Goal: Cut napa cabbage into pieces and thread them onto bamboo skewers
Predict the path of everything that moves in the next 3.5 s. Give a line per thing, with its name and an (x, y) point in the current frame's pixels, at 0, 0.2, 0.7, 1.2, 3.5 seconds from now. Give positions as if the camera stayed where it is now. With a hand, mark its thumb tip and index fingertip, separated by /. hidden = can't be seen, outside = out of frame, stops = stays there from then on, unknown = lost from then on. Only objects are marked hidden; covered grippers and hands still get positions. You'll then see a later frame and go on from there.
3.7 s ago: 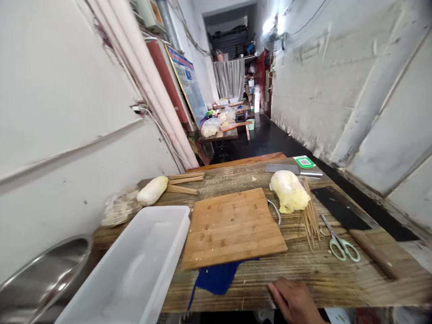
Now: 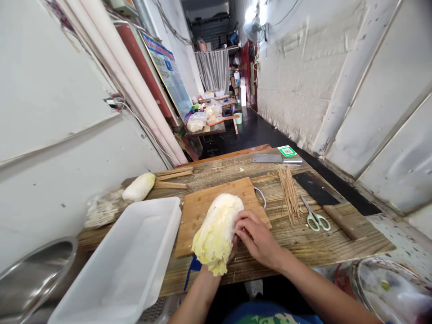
large napa cabbage: hidden (211, 229) (240, 212) (247, 227) (241, 222)
clear plastic wrapping strip: hidden (240, 237) (242, 247) (283, 189) hidden
right hand: (240, 232)/(238, 237) (244, 236)/(244, 243) (251, 258)/(252, 264) (292, 186)/(290, 188) unknown

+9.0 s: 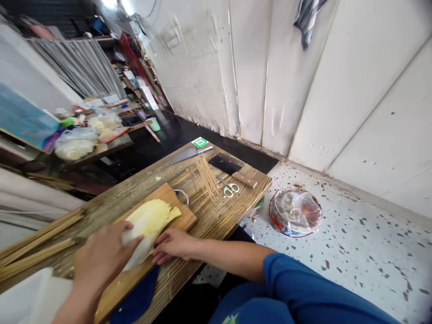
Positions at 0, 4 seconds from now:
large napa cabbage: (146, 229) (140, 242)
right hand: (158, 252)/(157, 244) (91, 211)/(92, 216)

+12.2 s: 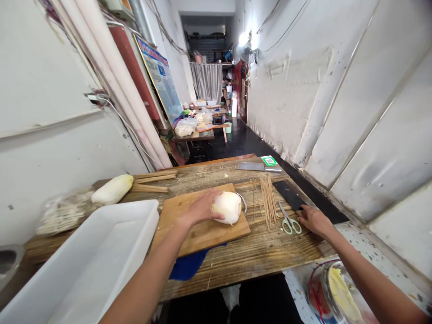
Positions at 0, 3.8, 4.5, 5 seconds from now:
large napa cabbage: (226, 208) (223, 213) (219, 212) (214, 212)
black cleaver with wooden handle: hidden (255, 205) (243, 205) (243, 203)

